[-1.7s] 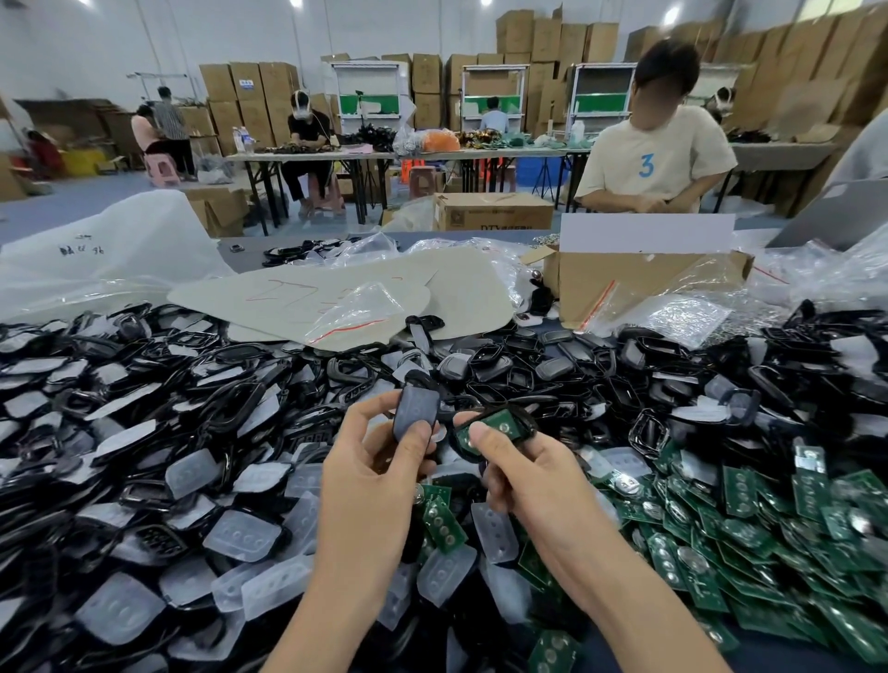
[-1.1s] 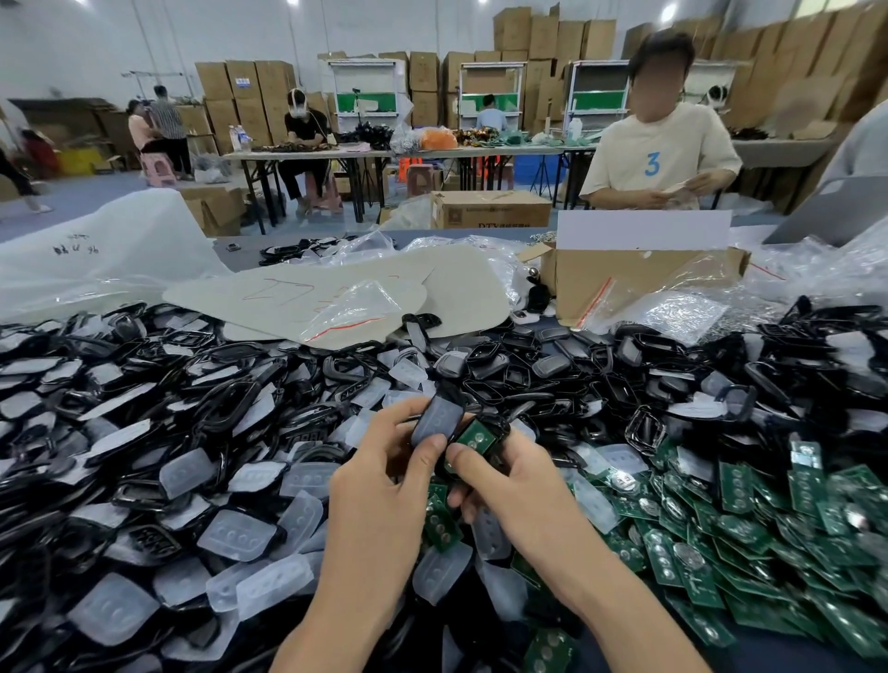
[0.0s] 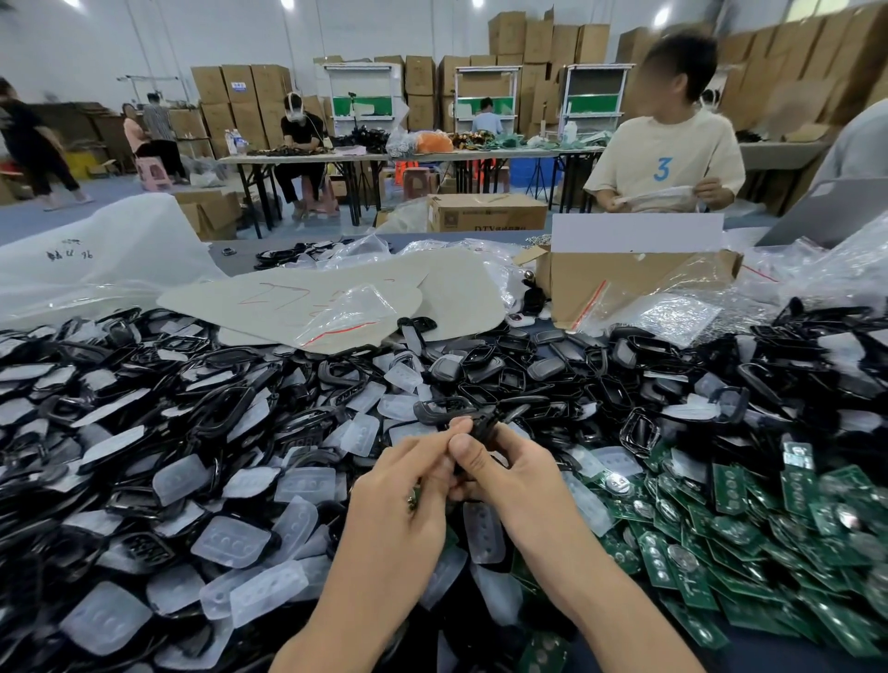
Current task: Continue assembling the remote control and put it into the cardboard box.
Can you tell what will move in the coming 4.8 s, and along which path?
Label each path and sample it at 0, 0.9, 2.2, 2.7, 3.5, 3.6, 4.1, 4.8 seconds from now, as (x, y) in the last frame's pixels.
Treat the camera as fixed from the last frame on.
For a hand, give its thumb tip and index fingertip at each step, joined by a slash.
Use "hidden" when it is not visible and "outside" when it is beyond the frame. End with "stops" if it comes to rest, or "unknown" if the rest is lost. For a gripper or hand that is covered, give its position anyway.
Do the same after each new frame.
black remote shell half with translucent keypad: (469, 427) (453, 440) (472, 424) (472, 424) (468, 419) (465, 420) (447, 433) (469, 441)
black remote shell half with green circuit board: (476, 434) (457, 445) (475, 431) (474, 431) (471, 427) (466, 427) (449, 440) (472, 452)
left hand: (448, 457)/(472, 416) (446, 454)/(453, 438) (439, 432)/(456, 454) (437, 433)/(457, 445) (439, 435)/(444, 424) (446, 435)/(452, 419) (422, 447)/(439, 437) (471, 461)/(468, 428)
right hand: (448, 432)/(437, 436) (463, 412)/(432, 418) (465, 427)/(444, 408) (464, 423)/(437, 401) (479, 417)/(466, 402) (472, 417)/(463, 405) (448, 437)/(444, 428) (474, 419)/(464, 425)

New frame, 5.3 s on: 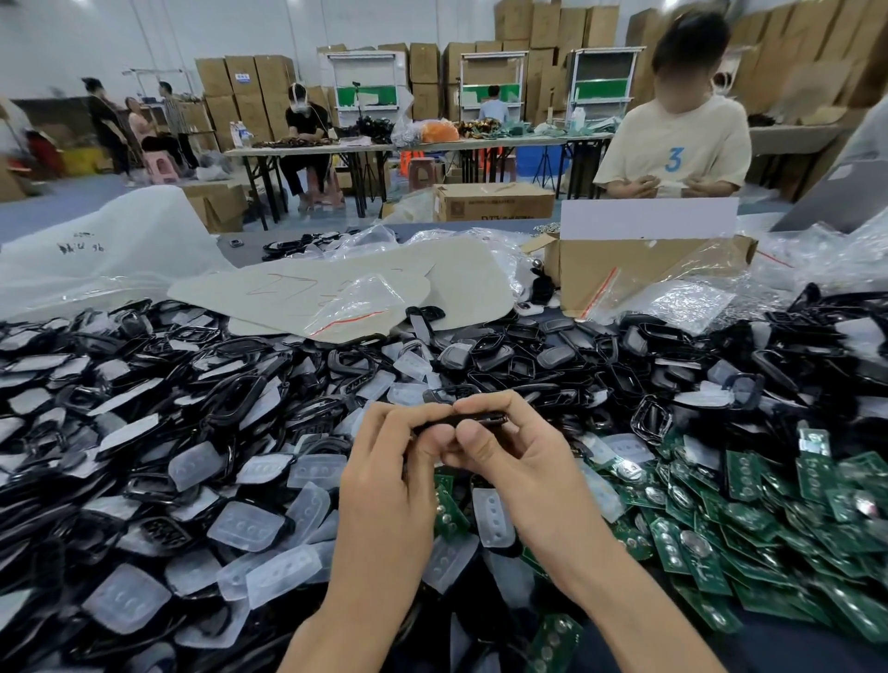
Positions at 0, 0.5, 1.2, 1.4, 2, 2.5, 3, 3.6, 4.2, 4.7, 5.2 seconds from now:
left hand: (441, 419)/(452, 411) (429, 428)/(450, 415) (427, 422)/(440, 405) (450, 427)/(456, 399) (441, 430)/(445, 404) (416, 433)/(430, 416) (436, 427)/(445, 417) (445, 425)/(438, 410) (455, 429)/(444, 422) (438, 430)/(449, 395) (446, 438)/(452, 406)
right hand: (462, 424)/(452, 415) (456, 432)/(455, 425) (477, 411)/(454, 393) (486, 403)/(451, 378) (476, 406)/(434, 393) (467, 418)/(434, 397) (462, 411)/(441, 386) (459, 418)/(459, 401) (469, 422)/(467, 413) (460, 421)/(461, 406) (469, 433)/(462, 425)

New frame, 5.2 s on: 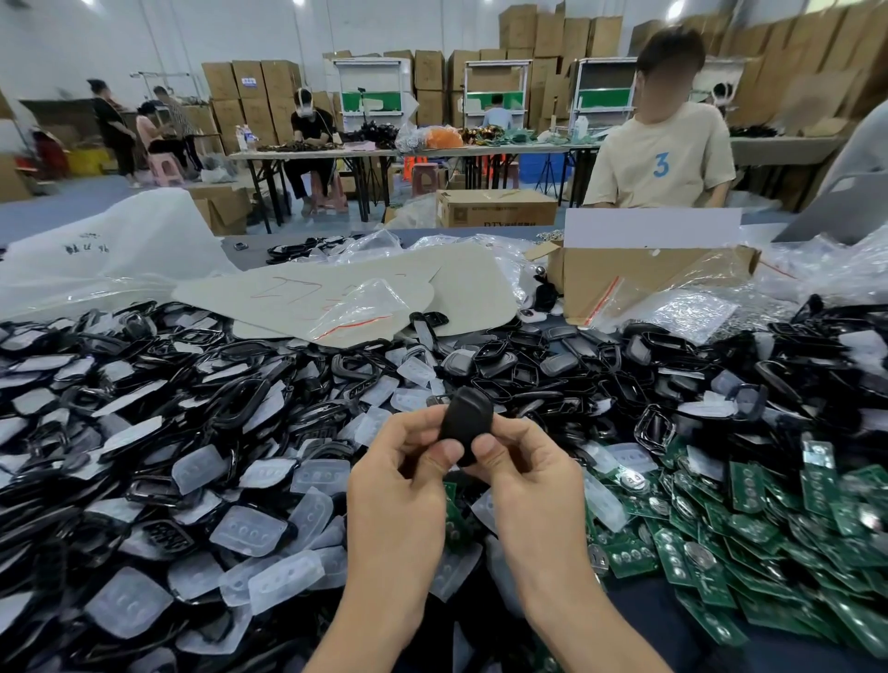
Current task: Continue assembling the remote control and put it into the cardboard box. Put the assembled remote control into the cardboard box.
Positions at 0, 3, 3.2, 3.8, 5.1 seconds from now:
left hand: (451, 445)/(457, 413) (695, 510)/(696, 546) (709, 506)/(673, 520) (571, 447)/(589, 453) (446, 440)/(456, 399)
right hand: (473, 440)/(467, 431) (821, 302)/(821, 257) (815, 308)/(808, 274) (624, 387)/(626, 388) (571, 411)/(565, 397)

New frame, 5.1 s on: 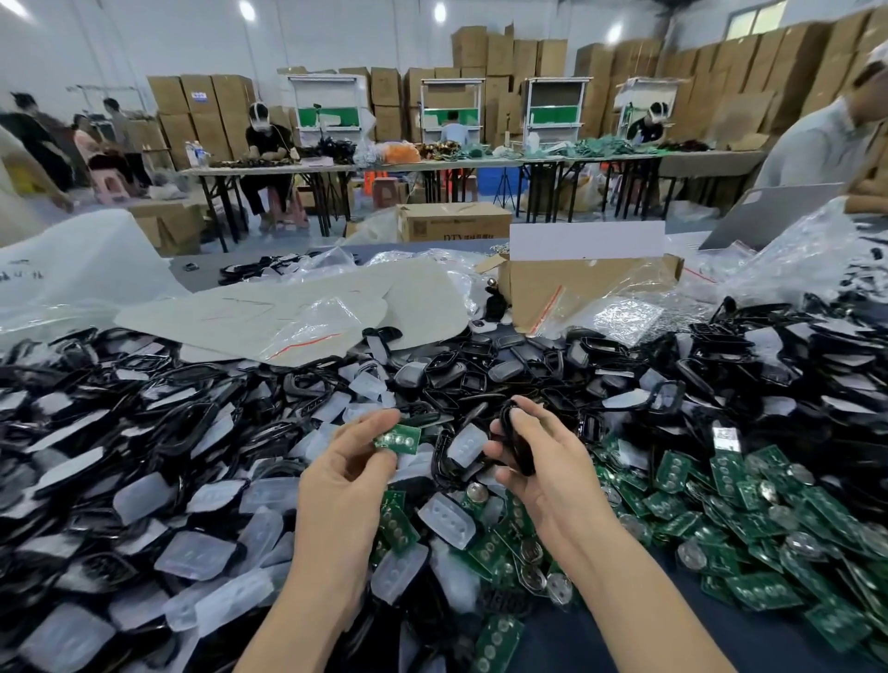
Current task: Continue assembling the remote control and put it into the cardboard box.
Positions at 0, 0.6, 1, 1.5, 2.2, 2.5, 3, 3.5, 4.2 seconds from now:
green circuit board: (398, 438) (412, 437) (427, 437) (429, 437) (427, 441) (426, 440) (442, 445) (512, 406) (386, 298)
black remote back shell: (516, 437) (456, 429) (449, 444) (441, 431) (436, 435) (433, 437) (446, 445) (511, 409) (384, 302)
left hand: (392, 448)/(397, 409) (399, 437)/(391, 415) (411, 440)/(403, 429) (414, 441)/(408, 429) (413, 440)/(405, 433) (412, 437)/(395, 433) (421, 446)/(415, 432) (394, 431)/(404, 421) (215, 426)/(221, 411)
right hand: (509, 413)/(504, 401) (455, 450)/(444, 410) (438, 458)/(423, 421) (442, 447)/(431, 411) (436, 454)/(420, 423) (435, 451)/(417, 424) (431, 453)/(430, 435) (502, 404)/(502, 397) (373, 296)/(372, 294)

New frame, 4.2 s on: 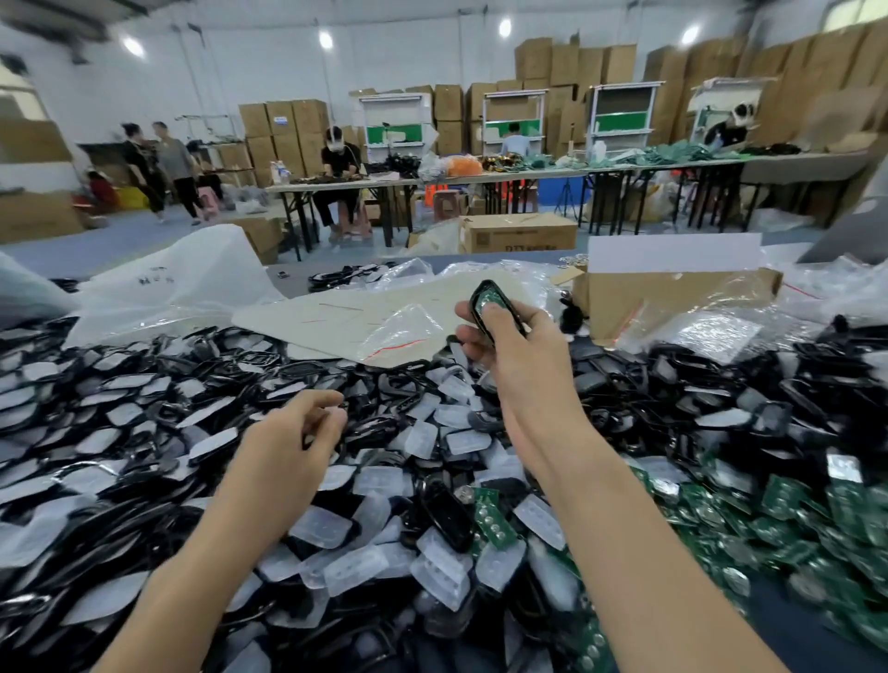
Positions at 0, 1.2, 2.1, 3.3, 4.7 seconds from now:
green circuit board: (495, 307) (162, 359) (185, 405) hidden hidden
black remote back shell: (494, 311) (156, 361) (180, 407) (593, 476) (607, 494)
black remote shell half with translucent keypad: hidden hidden (22, 479) (557, 435) (575, 449)
left hand: (341, 414)/(345, 402) outside (11, 482)/outside (559, 441)/(556, 437) (568, 462)/(571, 460)
right hand: (486, 305)/(480, 303) (146, 352)/(145, 334) (180, 389)/(180, 369) (570, 411)/(555, 411) (579, 432)/(577, 436)

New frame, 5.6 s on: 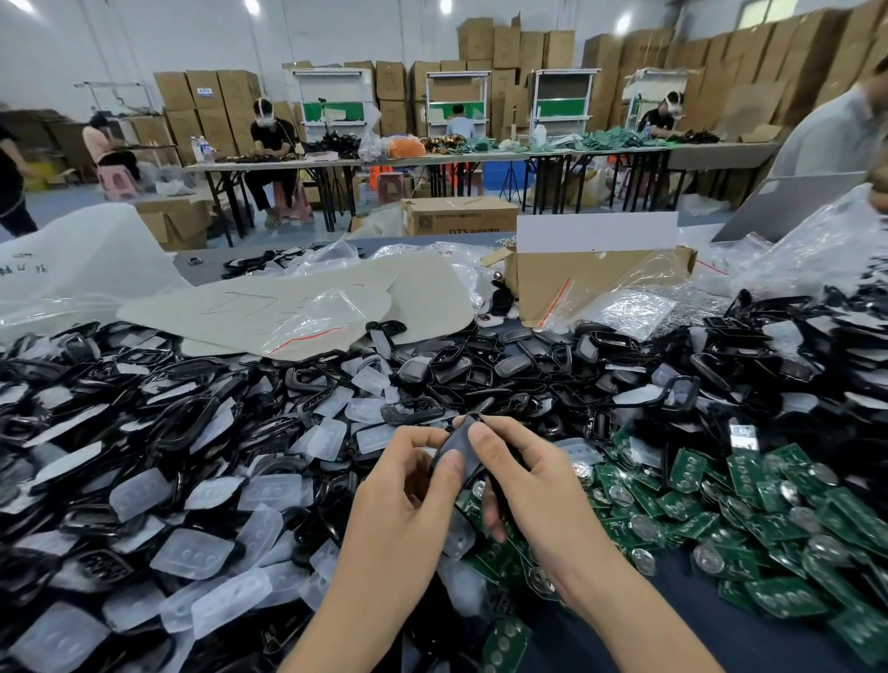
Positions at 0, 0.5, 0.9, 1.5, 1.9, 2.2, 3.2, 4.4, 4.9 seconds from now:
green circuit board: hidden hidden (524, 468) (497, 449) (495, 448) (489, 441) (472, 464) hidden hidden
black remote back shell: (501, 500) (515, 486) (524, 476) (494, 453) (492, 452) (488, 448) (473, 467) (474, 442) (463, 455)
black remote shell half with translucent keypad: (461, 448) (451, 447) (436, 438) (405, 431) (409, 435) (395, 429) (436, 443) (466, 439) (457, 448)
left hand: (458, 452)/(461, 450) (462, 459)/(458, 440) (442, 445)/(440, 431) (408, 425)/(417, 418) (416, 432)/(421, 415) (409, 429)/(417, 432) (441, 455)/(429, 403) (462, 463)/(465, 433) (468, 470)/(465, 441)
right hand: (475, 425)/(457, 429) (464, 442)/(452, 442) (504, 439)/(490, 400) (487, 440)/(485, 409) (483, 438)/(483, 409) (475, 440)/(461, 412) (451, 460)/(445, 472) (465, 440)/(437, 444) (474, 427)/(434, 438)

